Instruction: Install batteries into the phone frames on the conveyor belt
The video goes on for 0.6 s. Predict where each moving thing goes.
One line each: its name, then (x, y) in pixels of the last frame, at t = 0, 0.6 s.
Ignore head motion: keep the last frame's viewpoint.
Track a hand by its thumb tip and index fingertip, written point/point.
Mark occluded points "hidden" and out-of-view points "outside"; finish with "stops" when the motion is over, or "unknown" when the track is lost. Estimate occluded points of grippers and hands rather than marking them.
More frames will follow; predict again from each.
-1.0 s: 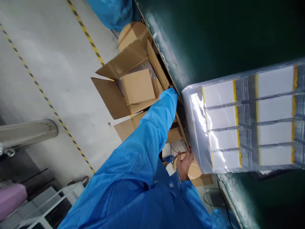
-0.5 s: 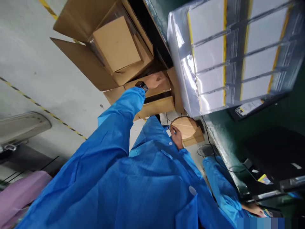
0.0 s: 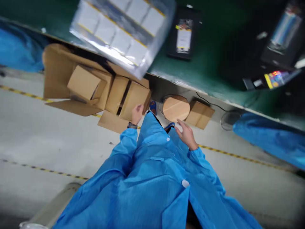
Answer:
left hand: (145, 104)/(145, 104) (249, 145)/(245, 122)
right hand: (175, 127)/(174, 122) (221, 126)/(266, 111)

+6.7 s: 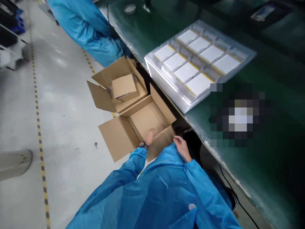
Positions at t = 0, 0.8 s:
open cardboard box: (145, 123) (154, 126)
left hand: (157, 130)/(156, 126) (141, 85)/(138, 81)
right hand: (173, 138)/(173, 137) (197, 164)/(195, 160)

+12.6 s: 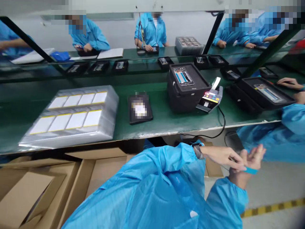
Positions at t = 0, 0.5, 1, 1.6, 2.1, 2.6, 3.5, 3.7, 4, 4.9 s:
white battery with yellow edges: (92, 119) (92, 119) (92, 119) (92, 119) (92, 119) (92, 114) (150, 94) (146, 90) (151, 100) (159, 107)
phone frame with blue adhesive strips: (183, 76) (183, 76) (183, 76) (183, 76) (183, 76) (181, 75) (189, 61) (174, 65) (155, 95) (159, 103)
left hand: (251, 180)/(235, 173) (225, 161)/(217, 161) (190, 145)/(187, 144) (80, 122)/(79, 124) unknown

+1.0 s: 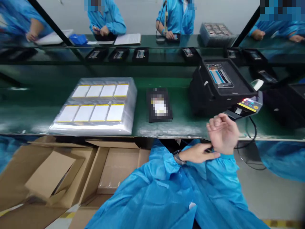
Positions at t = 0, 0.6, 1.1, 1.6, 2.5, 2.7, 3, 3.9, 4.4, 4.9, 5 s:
white battery with yellow edges: (115, 113) (115, 113) (115, 113) (117, 108) (179, 93) (178, 88) (182, 101) (186, 109) (189, 115) stops
phone frame with blue adhesive strips: (219, 74) (219, 74) (219, 74) (217, 75) (242, 60) (231, 65) (189, 96) (189, 105) (192, 110) stops
left hand: (219, 157)/(213, 154) (105, 115)/(103, 116) unknown
right hand: (221, 118)/(215, 118) (163, 113)/(161, 108) (268, 78)/(263, 82) (223, 76)/(223, 78) (243, 59)/(242, 64) (234, 72)/(230, 75) (194, 98)/(189, 101) (194, 105)/(191, 107) (194, 104)/(191, 105) (195, 107)/(192, 106) (196, 106)/(192, 106)

